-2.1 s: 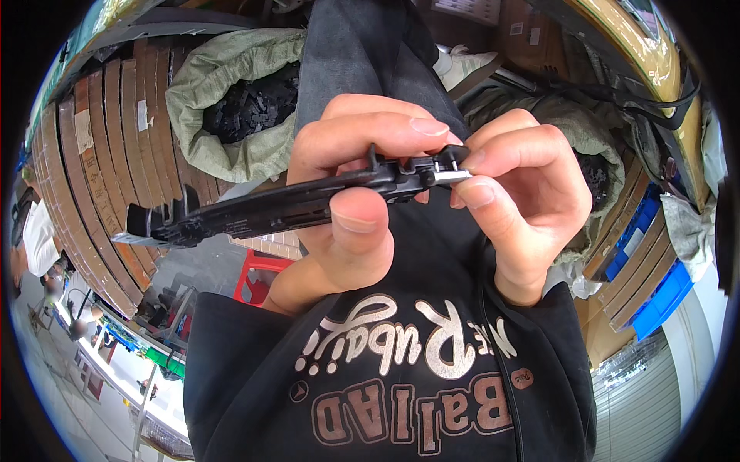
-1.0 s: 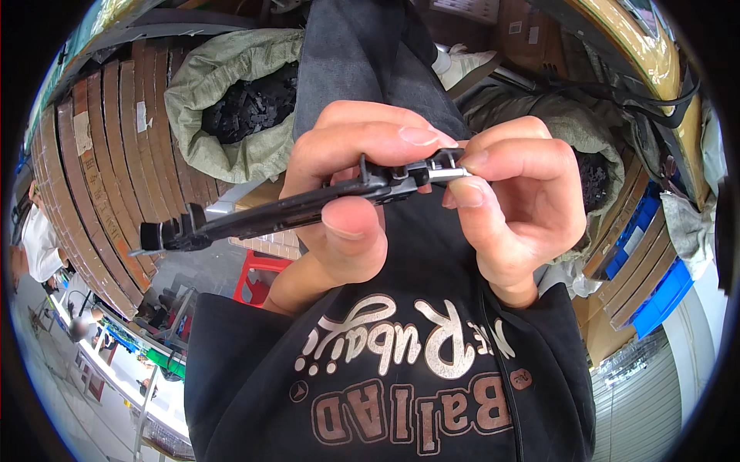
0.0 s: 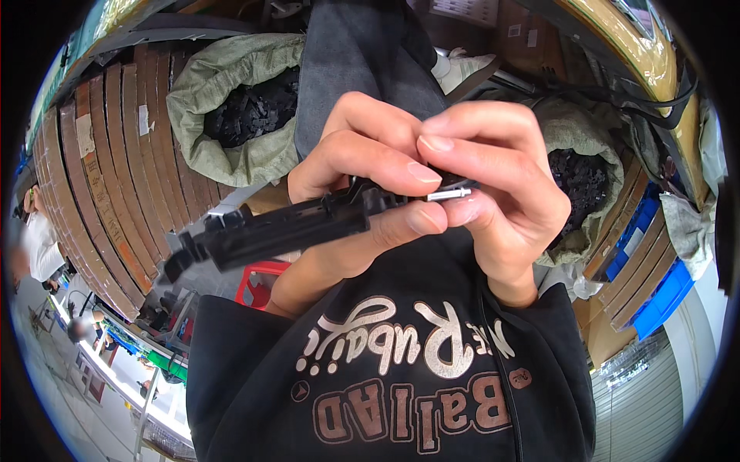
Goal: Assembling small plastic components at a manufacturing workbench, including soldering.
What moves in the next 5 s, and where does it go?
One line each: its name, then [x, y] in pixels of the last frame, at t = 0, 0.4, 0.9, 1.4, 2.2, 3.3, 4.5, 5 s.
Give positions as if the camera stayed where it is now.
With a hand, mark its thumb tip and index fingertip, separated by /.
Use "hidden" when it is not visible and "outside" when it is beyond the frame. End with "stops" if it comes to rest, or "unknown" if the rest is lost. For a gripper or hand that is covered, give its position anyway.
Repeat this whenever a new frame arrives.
black plastic plate: [318, 223] [313, 231] [325, 223] [316, 202] [297, 56] [309, 53] [300, 42] [310, 43]
small silver metal clip: [450, 193] [454, 191] [459, 181] [380, 73] outside outside outside outside
left hand: [446, 230]/[419, 195] [451, 222]/[416, 191] [448, 211]/[409, 159] [311, 137]/[392, 155] [302, 34]/[283, 12] [315, 42]/[288, 5] [309, 26]/outside [319, 21]/outside
right hand: [444, 233]/[431, 147] [450, 213]/[433, 154] [432, 189]/[447, 155] [402, 156]/[384, 130] [326, 93]/[359, 45] [334, 94]/[371, 45] [327, 84]/[365, 36] [347, 85]/[377, 28]

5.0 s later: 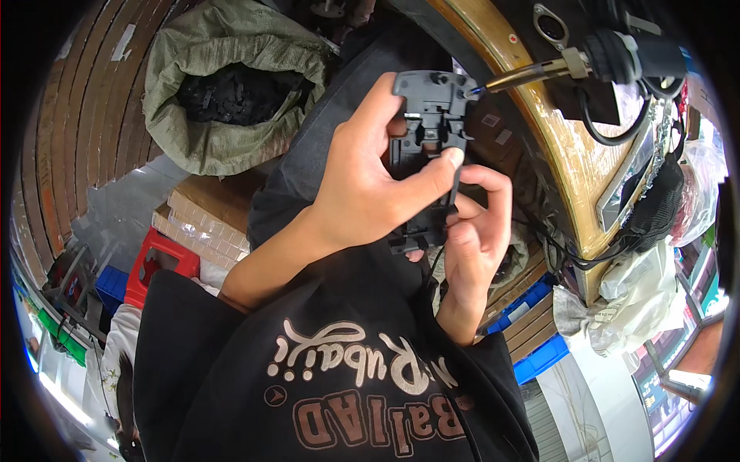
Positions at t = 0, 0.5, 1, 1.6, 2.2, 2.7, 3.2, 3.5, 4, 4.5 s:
black plastic plate: [423, 157] [481, 215] hidden hidden hidden hidden hidden hidden hidden hidden
black plastic plate: hidden hidden hidden hidden hidden hidden [257, 94] [252, 120] [449, 235] [448, 266]
small silver metal clip: hidden hidden hidden hidden hidden hidden hidden [600, 237] [491, 238] [493, 213]
left hand: [451, 157]/[441, 101] [404, 181]/[396, 166] [393, 158]/[388, 155] [251, 95]/[250, 91] [253, 111]/[243, 107] [283, 82]/[263, 92] [260, 95]/[251, 99] [254, 138]/[249, 130] [425, 256]/[449, 210] [426, 271]/[437, 257]
right hand: [437, 221]/[465, 171] [479, 230]/[482, 230] [470, 285]/[475, 294] [639, 207]/[646, 197] [638, 184]/[640, 180] [649, 201]/[650, 202] [636, 249]/[642, 238] [602, 252]/[609, 241] [496, 244]/[508, 242] [494, 222]/[503, 221]

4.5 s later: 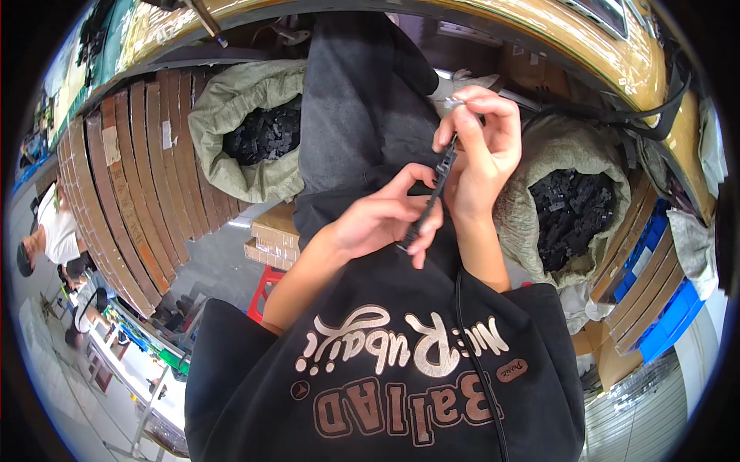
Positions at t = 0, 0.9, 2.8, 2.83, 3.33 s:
black plastic plate: [435, 191] [403, 219] [281, 108] [280, 108] [274, 107]
small silver metal clip: [454, 103] [442, 182] [266, 46] stops
left hand: [407, 205]/[431, 188] [396, 242]/[419, 175] [289, 83]/[276, 61] [288, 82]/[276, 60] [284, 81]/[271, 53]
right hand: [465, 113]/[478, 106] [459, 181]/[485, 134] [298, 155]/[321, 117] [297, 155]/[320, 116] [292, 159]/[315, 119]

